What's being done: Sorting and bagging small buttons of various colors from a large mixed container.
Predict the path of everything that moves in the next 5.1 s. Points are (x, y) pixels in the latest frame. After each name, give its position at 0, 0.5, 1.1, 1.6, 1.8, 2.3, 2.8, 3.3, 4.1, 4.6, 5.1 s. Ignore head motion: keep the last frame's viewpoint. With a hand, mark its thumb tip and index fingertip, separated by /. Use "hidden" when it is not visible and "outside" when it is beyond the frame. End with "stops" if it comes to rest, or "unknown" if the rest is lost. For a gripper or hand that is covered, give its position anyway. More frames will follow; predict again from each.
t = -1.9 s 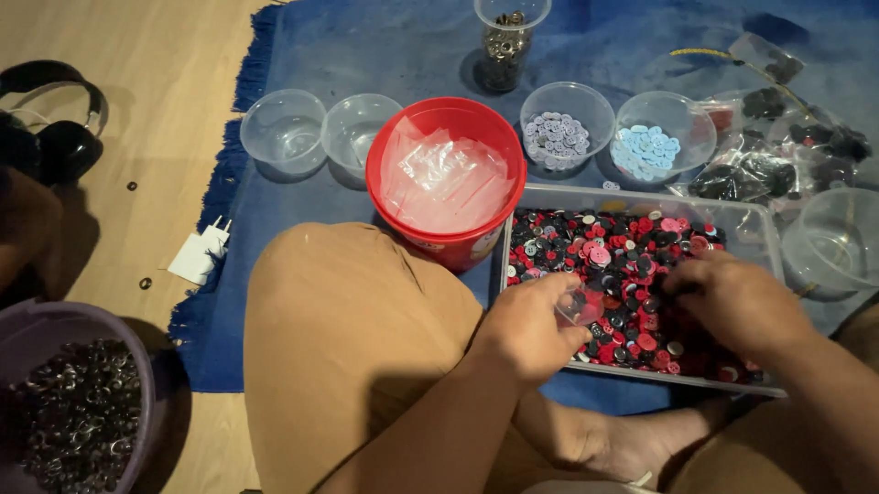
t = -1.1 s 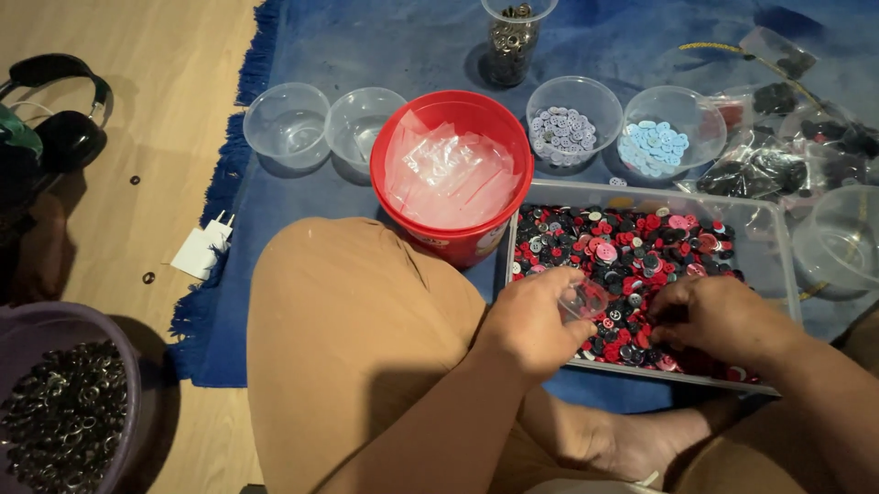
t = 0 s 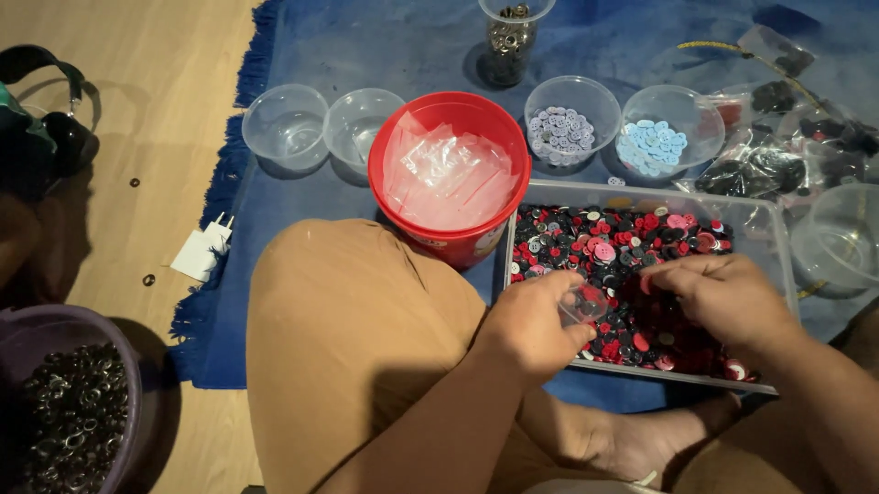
left hand: (581, 334)/(578, 283) (583, 335)/(579, 282) (584, 335)/(580, 285) (591, 340)/(588, 287) (590, 335)/(581, 308) (588, 339)/(584, 287) (593, 337)/(591, 293) (589, 336)/(586, 286) (592, 337)/(585, 288) (590, 339)/(588, 304) (588, 333)/(582, 286)
right hand: (667, 281)/(647, 283) (688, 286)/(664, 283) (672, 283)/(670, 280) (630, 294)/(618, 287) (600, 320)/(587, 304) (709, 280)/(693, 266) (648, 287)/(636, 281) (744, 377)/(728, 350) (684, 287)/(671, 278) (606, 310)/(586, 307) (618, 312)/(604, 311)

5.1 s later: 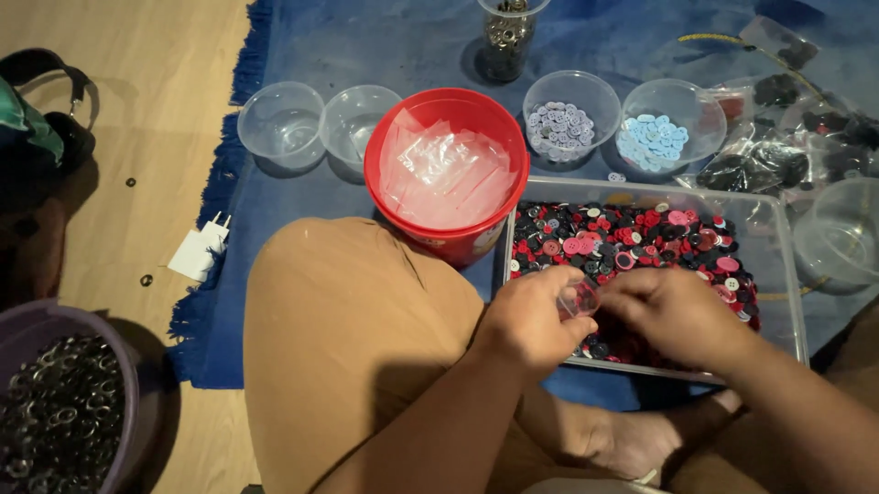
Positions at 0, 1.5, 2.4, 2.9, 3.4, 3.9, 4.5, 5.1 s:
right hand: (615, 306)/(601, 305) (701, 266)/(691, 254) (709, 275)/(721, 279) (662, 283)/(661, 257) (700, 289)/(682, 266) (628, 300)/(609, 291) (685, 305)/(685, 312) (659, 286)/(661, 285)

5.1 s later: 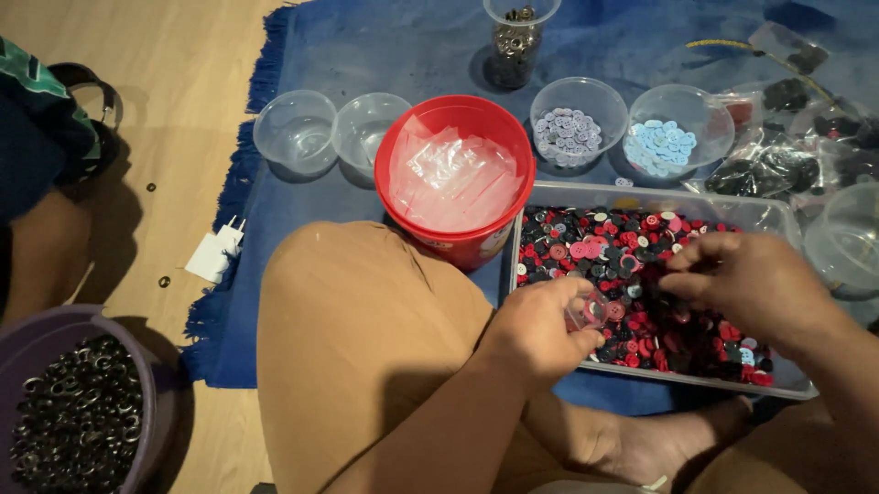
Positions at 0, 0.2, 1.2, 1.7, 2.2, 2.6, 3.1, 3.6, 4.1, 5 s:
left hand: (591, 340)/(588, 293) (591, 341)/(587, 293) (589, 341)/(587, 291) (590, 340)/(587, 292) (590, 338)/(586, 297) (594, 336)/(588, 294) (591, 339)/(588, 295) (590, 340)/(586, 295) (591, 345)/(590, 295) (591, 321)/(589, 292)
right hand: (669, 287)/(671, 286) (654, 283)/(643, 274) (689, 284)/(677, 267) (660, 298)/(660, 253) (706, 293)/(682, 275) (693, 298)/(695, 300) (689, 278)/(685, 269) (684, 292)/(696, 295) (679, 276)/(679, 266) (611, 324)/(595, 313)

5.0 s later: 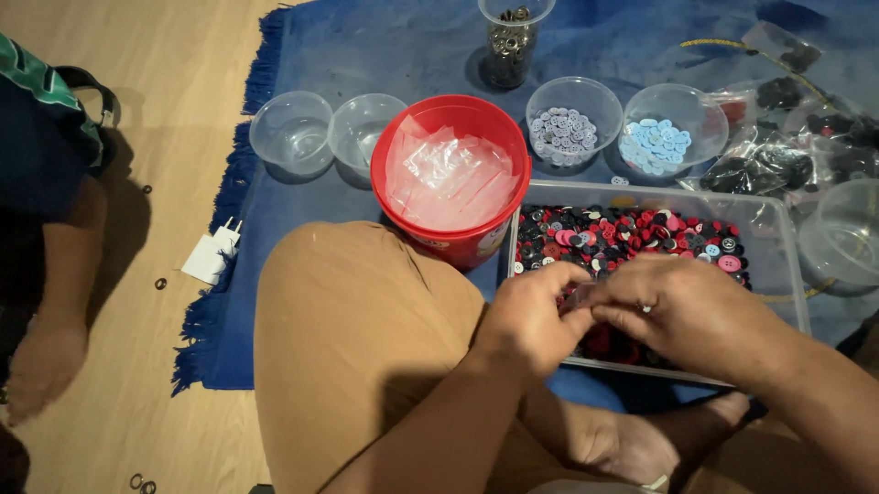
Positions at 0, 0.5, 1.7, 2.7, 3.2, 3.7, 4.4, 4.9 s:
small clear zip bag: hidden hidden hidden (464, 119) (612, 298) (609, 315) (593, 297) (596, 300)
left hand: (589, 317)/(587, 288) (577, 300)/(579, 300) (470, 191)/(475, 167) (469, 135)/(460, 153) (590, 263)/(602, 276) (632, 289)/(602, 285) (586, 299)/(566, 299) (610, 330)/(609, 277)
right hand: (609, 320)/(592, 308) (618, 310)/(605, 302) (674, 294)/(670, 273) (677, 289)/(663, 270) (639, 297)/(625, 291) (631, 301)/(607, 268) (629, 319)/(621, 316) (632, 318)/(602, 307)

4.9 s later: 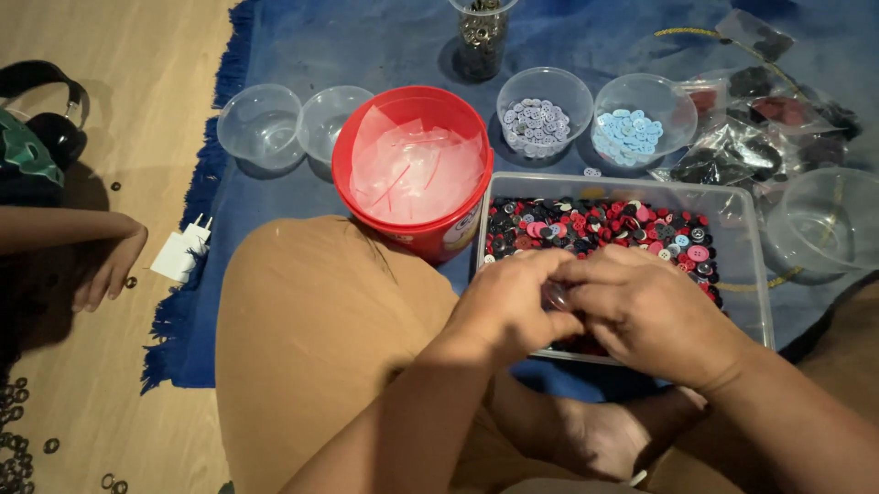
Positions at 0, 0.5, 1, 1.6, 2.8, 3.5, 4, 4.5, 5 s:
small clear zip bag: (556, 295) (525, 271) (523, 272) (526, 281) (534, 277) (536, 287) stops
left hand: (569, 325)/(570, 272) (544, 290)/(527, 237) (527, 295)/(521, 235) (529, 305)/(523, 247) (538, 299)/(530, 239) (536, 310)/(529, 247) (538, 305)/(529, 258) (537, 312)/(533, 253) (535, 314)/(535, 254)
right hand: (590, 313)/(560, 302) (565, 346)/(537, 307) (682, 266)/(668, 250) (634, 293)/(630, 299) (646, 232)/(650, 217) (555, 271)/(544, 273) (537, 257)/(531, 247) (600, 254)/(590, 260) (599, 262)/(577, 247)

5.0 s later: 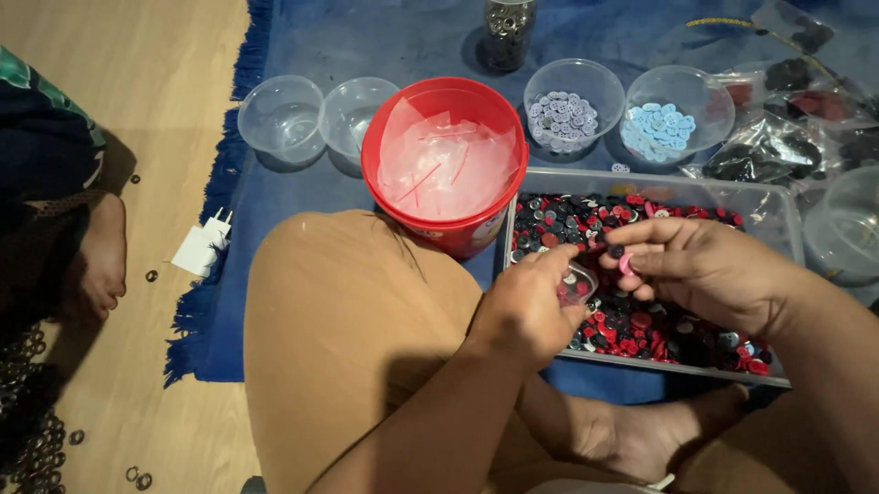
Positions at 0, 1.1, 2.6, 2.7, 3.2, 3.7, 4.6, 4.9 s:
left hand: (572, 313)/(572, 250) (574, 312)/(571, 251) (576, 317)/(574, 260) (578, 314)/(574, 258) (579, 319)/(578, 261) (577, 323)/(576, 262) (578, 323)/(579, 286) (573, 312)/(581, 253)
right hand: (639, 259)/(614, 243) (631, 257)/(626, 240) (708, 263)/(678, 257) (681, 273)/(664, 268) (669, 281)/(671, 290) (669, 300)/(674, 298) (587, 294)/(585, 295) (596, 296)/(577, 275)

